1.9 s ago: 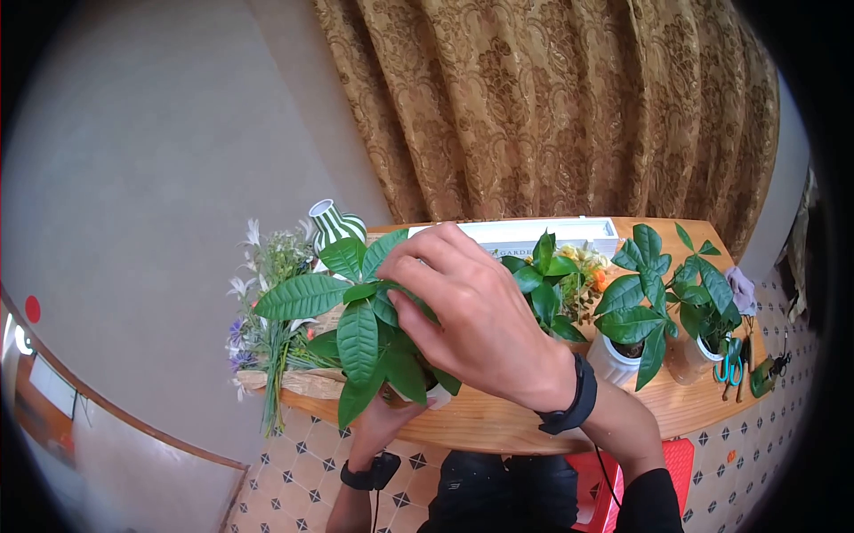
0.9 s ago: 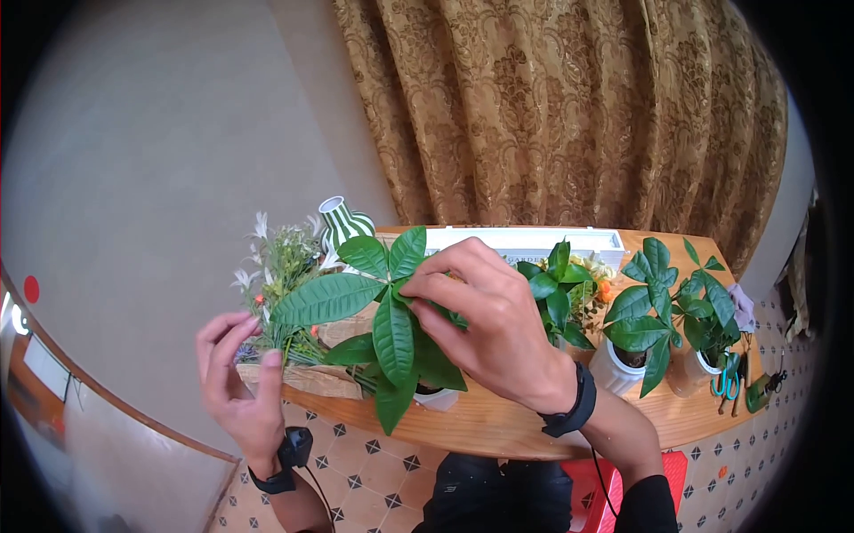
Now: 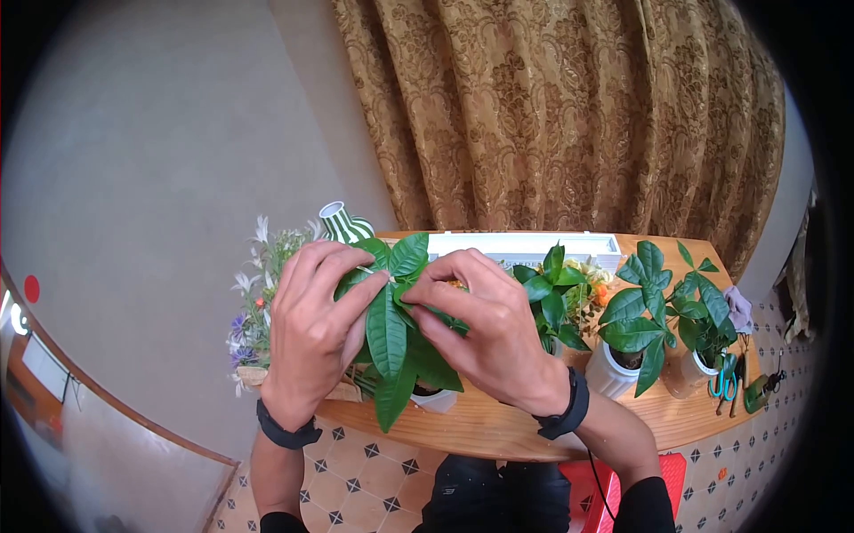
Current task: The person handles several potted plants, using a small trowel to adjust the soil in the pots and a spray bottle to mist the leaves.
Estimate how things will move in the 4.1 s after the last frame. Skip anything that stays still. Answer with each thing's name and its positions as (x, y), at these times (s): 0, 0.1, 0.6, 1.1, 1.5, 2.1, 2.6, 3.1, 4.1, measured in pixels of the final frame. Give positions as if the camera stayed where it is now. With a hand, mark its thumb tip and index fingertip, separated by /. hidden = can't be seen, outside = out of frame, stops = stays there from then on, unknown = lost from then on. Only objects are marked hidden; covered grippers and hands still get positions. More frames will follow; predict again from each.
left hand: (364, 302)/(378, 274) (366, 302)/(379, 275) (362, 306)/(375, 271) (334, 317)/(353, 277) (299, 328)/(294, 282) (373, 328)/(373, 304) (374, 320)/(375, 299) (384, 307)/(386, 290) (375, 305)/(374, 291)
right hand: (424, 313)/(416, 295) (420, 313)/(414, 296) (406, 308)/(397, 286) (452, 286)/(441, 247) (466, 304)/(460, 251) (424, 330)/(440, 241) (422, 330)/(428, 245) (424, 329)/(437, 238) (417, 321)/(433, 235)

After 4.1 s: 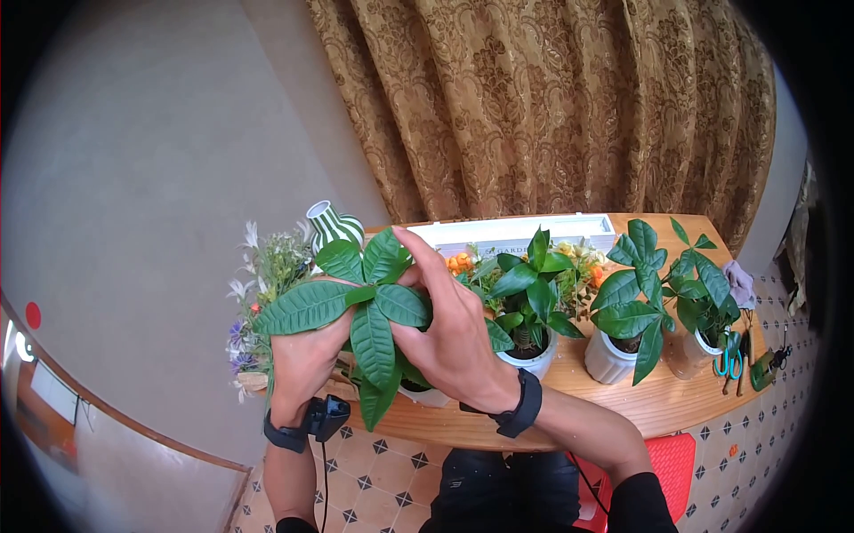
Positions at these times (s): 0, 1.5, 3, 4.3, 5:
tall money tree in white pot: (398, 346) (398, 346) (392, 346) (382, 328) (389, 325)
left hand: (354, 305)/(353, 291) (359, 305)/(347, 259) (434, 393)/(405, 369) (429, 373)/(397, 342) (415, 385)/(380, 352)
right hand: (397, 319)/(405, 230) (403, 318)/(397, 234) (547, 427)/(543, 422) (541, 427)/(539, 424) (552, 424)/(549, 415)

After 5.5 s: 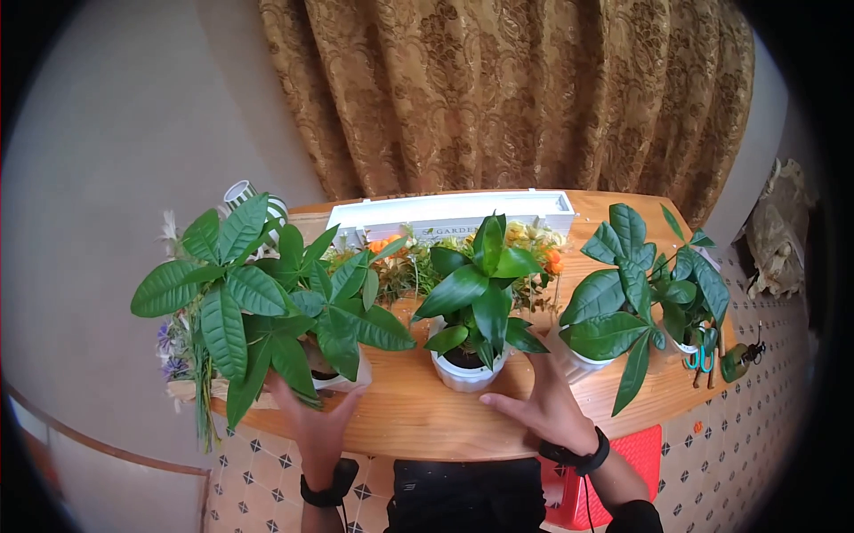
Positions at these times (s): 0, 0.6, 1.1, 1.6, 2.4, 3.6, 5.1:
tall money tree in white pot: (307, 330) (305, 336) (302, 341) (293, 344) (294, 334) (307, 324) (307, 324)
left hand: (347, 389)/(289, 363) (362, 374)/(318, 350) (358, 382)/(321, 350) (353, 395)/(312, 349) (356, 379)/(321, 351) (441, 403)/(390, 326) (459, 387)/(448, 309)
right hand: (489, 400)/(515, 334) (464, 387)/(489, 324) (467, 390)/(490, 334) (467, 385)/(494, 329) (468, 387)/(496, 328) (602, 408)/(607, 385) (584, 367)/(617, 311)

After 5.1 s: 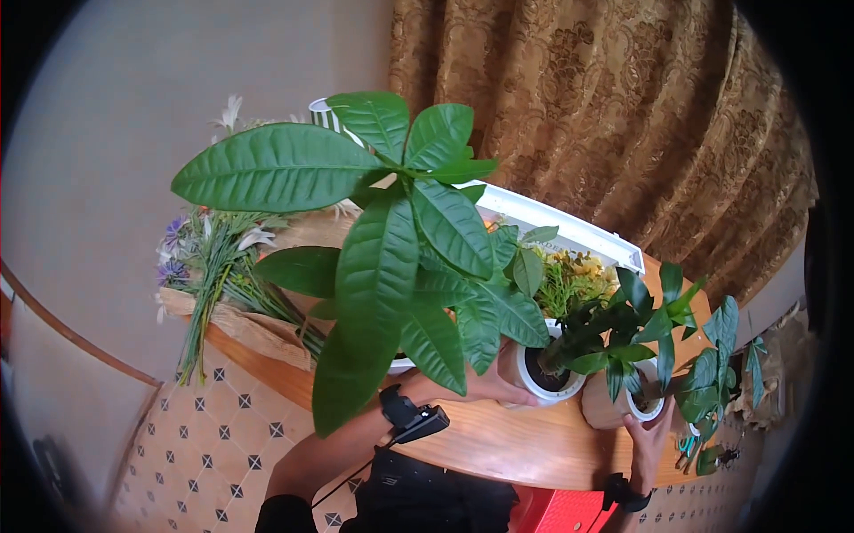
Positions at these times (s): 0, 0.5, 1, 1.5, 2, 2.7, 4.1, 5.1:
small trowel with wooden handle: (697, 447) (697, 447) (697, 447) (697, 447) (697, 447) (703, 446) (615, 493) (545, 409)
left hand: (533, 406)/(537, 322) (540, 408)/(543, 340) (531, 408)/(536, 354) (515, 404)/(512, 338) (502, 397)/(503, 332) (505, 394)/(502, 335) (533, 402)/(542, 345) (499, 418)/(506, 334)
right hand: (627, 418)/(662, 377) (622, 429)/(649, 394) (677, 461)/(682, 451) (695, 463)/(697, 463) (693, 466)/(696, 471) (697, 468)/(703, 469) (656, 532)/(679, 503) (576, 469)/(621, 400)

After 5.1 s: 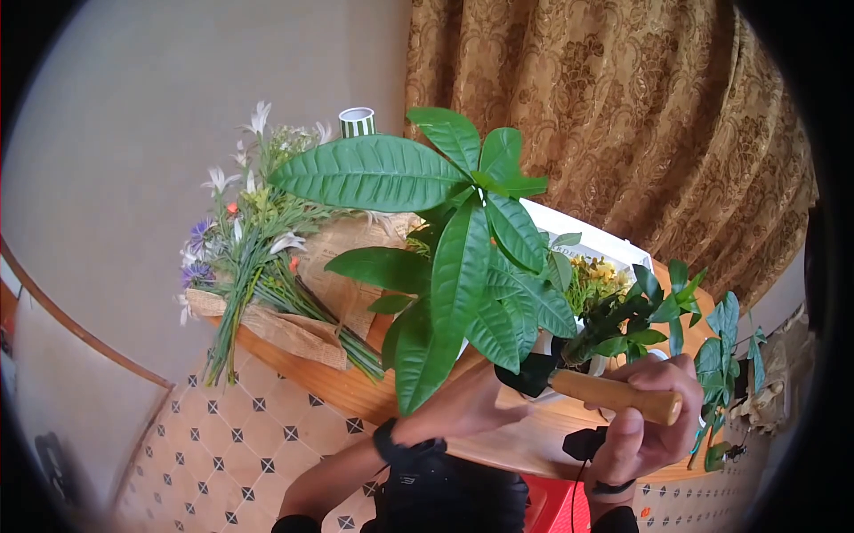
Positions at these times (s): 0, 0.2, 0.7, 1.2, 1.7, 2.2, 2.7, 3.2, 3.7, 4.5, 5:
small trowel with wooden handle: (580, 386) (563, 377) (536, 363) (530, 350) (531, 356) (528, 350) stops
left hand: (530, 407)/(536, 330) (468, 445)/(470, 405) (439, 377)/(407, 309) (426, 372)/(402, 314) (420, 358)/(400, 322) (409, 351)/(405, 326) (407, 356)/(403, 321) (414, 364)/(405, 329) (420, 368)/(402, 324) (418, 366)/(404, 327) (404, 354)/(404, 323)
right hand: (616, 423)/(643, 371) (580, 395)/(615, 353) (538, 377)/(561, 342) (519, 358)/(535, 321) (511, 357)/(518, 318) (511, 355)/(519, 316) stops

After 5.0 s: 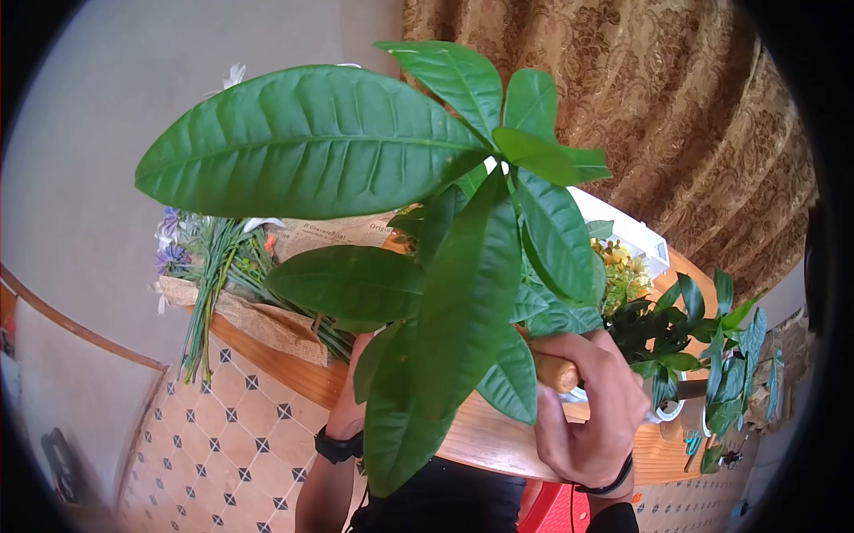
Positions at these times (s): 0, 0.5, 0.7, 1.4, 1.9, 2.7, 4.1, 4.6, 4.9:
small trowel with wooden handle: (544, 368) (544, 373) (546, 375) (542, 383) (545, 384) (555, 373) (523, 401) stops
left hand: (391, 356)/(392, 315) (419, 361)/(409, 314) (422, 361)/(417, 318) (423, 365)/(420, 320) (421, 362)/(415, 317) (421, 356)/(415, 317) (425, 370)/(420, 337) (426, 364)/(415, 327) (428, 366)/(414, 329)
right hand: (521, 383)/(545, 336) (521, 379)/(532, 337) (526, 380)/(538, 338) (522, 389)/(523, 345) (522, 389)/(526, 344) (535, 391)/(571, 345) (506, 415)/(532, 374) stops

